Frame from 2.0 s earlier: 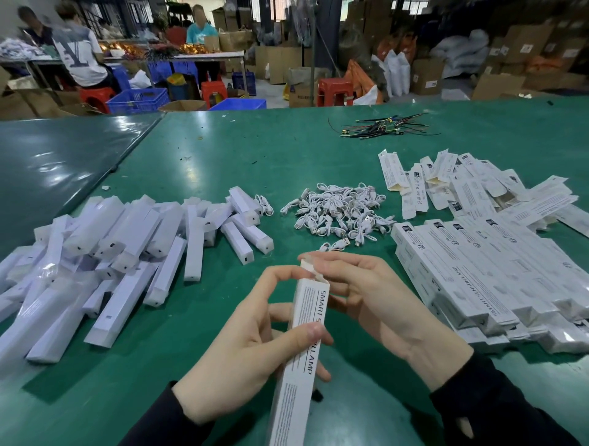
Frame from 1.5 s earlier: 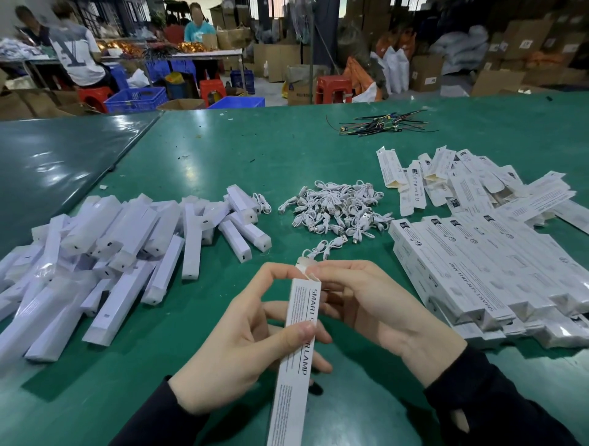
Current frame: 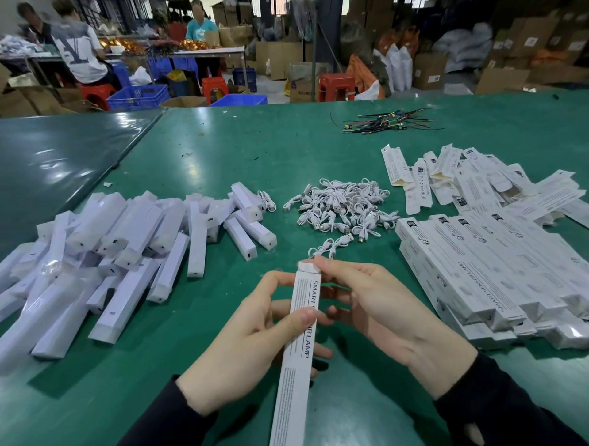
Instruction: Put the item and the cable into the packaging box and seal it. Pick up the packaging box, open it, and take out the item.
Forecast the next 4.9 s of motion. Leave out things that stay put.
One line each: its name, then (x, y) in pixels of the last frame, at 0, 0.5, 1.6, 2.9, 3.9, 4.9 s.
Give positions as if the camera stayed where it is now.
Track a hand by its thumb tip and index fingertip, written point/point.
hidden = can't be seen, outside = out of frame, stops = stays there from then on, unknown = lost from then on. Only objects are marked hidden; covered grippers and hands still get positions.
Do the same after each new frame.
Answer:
white printed lamp box: (297, 359) (294, 360) (535, 176) (455, 250) stops
white printed lamp box: (421, 183) (421, 183) (421, 183) (421, 183) (395, 182) (218, 272)
left hand: (311, 313)/(310, 286) (314, 308)/(311, 286) (202, 245)/(237, 244) (226, 260)/(232, 263) (252, 270)/(257, 279) (266, 271)/(265, 272)
right hand: (309, 260)/(292, 271) (310, 265)/(296, 267) (561, 196)/(577, 191) (350, 217)/(351, 187) (409, 204)/(413, 207) (265, 318)/(274, 276)

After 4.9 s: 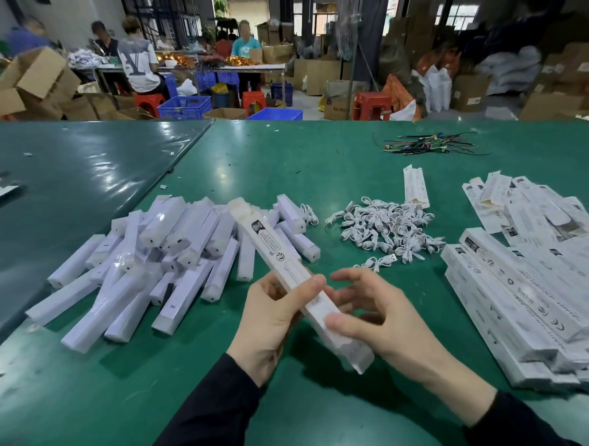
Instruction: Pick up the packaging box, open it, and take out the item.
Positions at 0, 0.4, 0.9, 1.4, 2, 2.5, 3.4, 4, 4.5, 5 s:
white printed lamp box: (296, 280) (310, 288) (308, 311) (309, 325) (313, 334) (330, 354) (335, 365) (346, 373) (354, 375) (341, 367)
left hand: (327, 283)/(322, 284) (338, 278)/(328, 287) (296, 253)/(319, 264) (295, 262)/(310, 264) (314, 287)/(334, 276) (361, 306)/(341, 259) (359, 307)/(348, 280) (371, 318)/(359, 284) (371, 326)/(351, 292) (360, 309)/(338, 288)
right hand: (325, 328)/(328, 289) (305, 344)/(309, 312) (303, 354)/(291, 344) (303, 364)/(290, 367) (330, 293)/(322, 315) (349, 287)/(344, 266) (355, 294)/(348, 269) (372, 265)/(344, 273) (356, 279)/(340, 280) (357, 276)/(334, 280)

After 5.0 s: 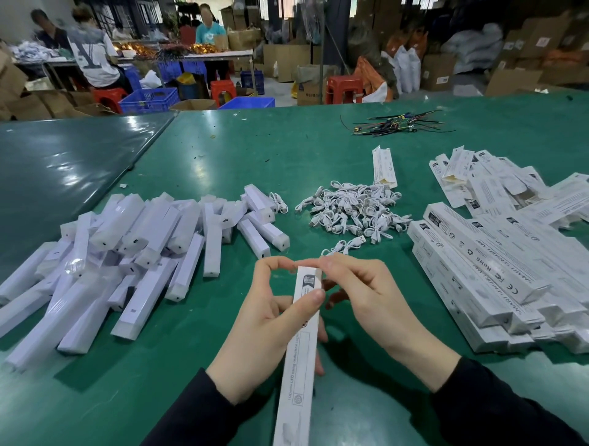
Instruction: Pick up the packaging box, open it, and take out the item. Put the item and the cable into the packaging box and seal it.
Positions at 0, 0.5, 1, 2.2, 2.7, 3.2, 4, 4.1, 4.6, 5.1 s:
white printed lamp box: (300, 354) (270, 298) (340, 301) (285, 268) (285, 305) (291, 327) (300, 317) (308, 317) (311, 308) (315, 331)
white bar lamp: (269, 231) (269, 231) (269, 231) (358, 223) (380, 215) (376, 226) (385, 238) (391, 243) (400, 228) (393, 241)
left hand: (320, 293)/(299, 274) (226, 246)/(216, 238) (322, 328)/(298, 296) (291, 280)/(273, 283) (293, 269)/(313, 283) (300, 275)/(341, 303) (325, 333)/(338, 295) (313, 345)/(340, 293) (323, 334)/(337, 280) (320, 339)/(348, 310)
right hand: (317, 260)/(294, 267) (291, 310)/(283, 262) (341, 290)/(327, 270) (394, 206)/(383, 207) (421, 202)/(402, 200) (414, 208)/(397, 200) (417, 210)/(398, 208) (419, 209)/(399, 208) (428, 202)/(409, 206) (416, 212)/(392, 229)

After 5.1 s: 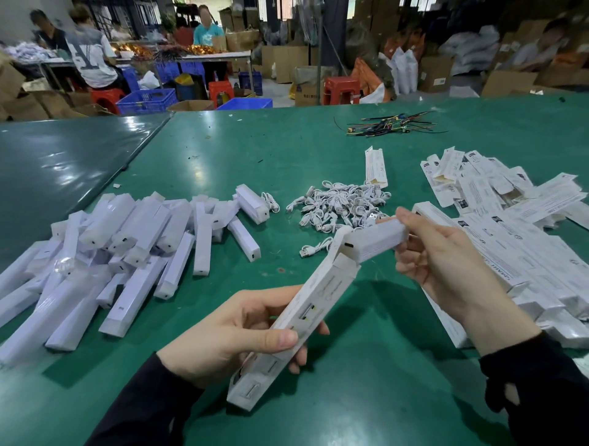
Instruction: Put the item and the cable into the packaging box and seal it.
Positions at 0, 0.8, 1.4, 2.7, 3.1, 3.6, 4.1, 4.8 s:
white printed lamp box: (296, 326) (283, 338) (283, 334) (242, 305) (240, 309) (243, 315) (238, 309) (262, 329)
white bar lamp: (375, 239) (372, 256) hidden hidden hidden hidden hidden hidden
coiled white USB cable: (341, 240) (341, 240) (341, 240) (277, 288) (285, 294) (280, 305) (280, 290) (311, 243)
left hand: (300, 334)/(330, 306) (303, 324)/(332, 308) (306, 318)/(330, 301) (277, 276)/(276, 280) (284, 305)/(271, 290) (286, 311)/(283, 290) (281, 299)/(256, 283) (282, 265)/(317, 301)
right hand: (398, 211)/(377, 228) (396, 207)/(387, 236) (323, 263)/(327, 304) (287, 288)/(278, 270) (279, 302)/(289, 281) (281, 299)/(267, 277) (273, 309)/(273, 272) (320, 252)/(314, 239)

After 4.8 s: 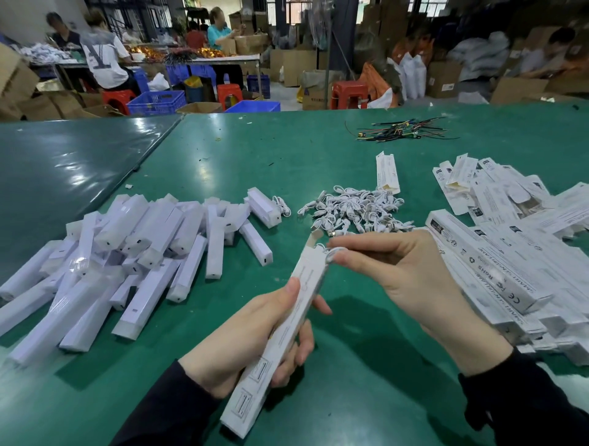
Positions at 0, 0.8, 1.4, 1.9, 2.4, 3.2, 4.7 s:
white printed lamp box: (279, 338) (276, 347) (292, 345) (288, 358) (295, 371) (303, 372) (283, 371)
left hand: (300, 274)/(334, 311) (300, 276)/(345, 318) (294, 277)/(327, 295) (292, 270)/(305, 316) (298, 302)/(317, 332) (294, 286)/(333, 327) (284, 276)/(338, 317)
right hand: (339, 261)/(332, 248) (331, 252)/(322, 277) (305, 277)/(303, 267) (288, 305)/(287, 292) (296, 272)/(290, 306) (296, 291)/(286, 298) (281, 311)/(271, 304)

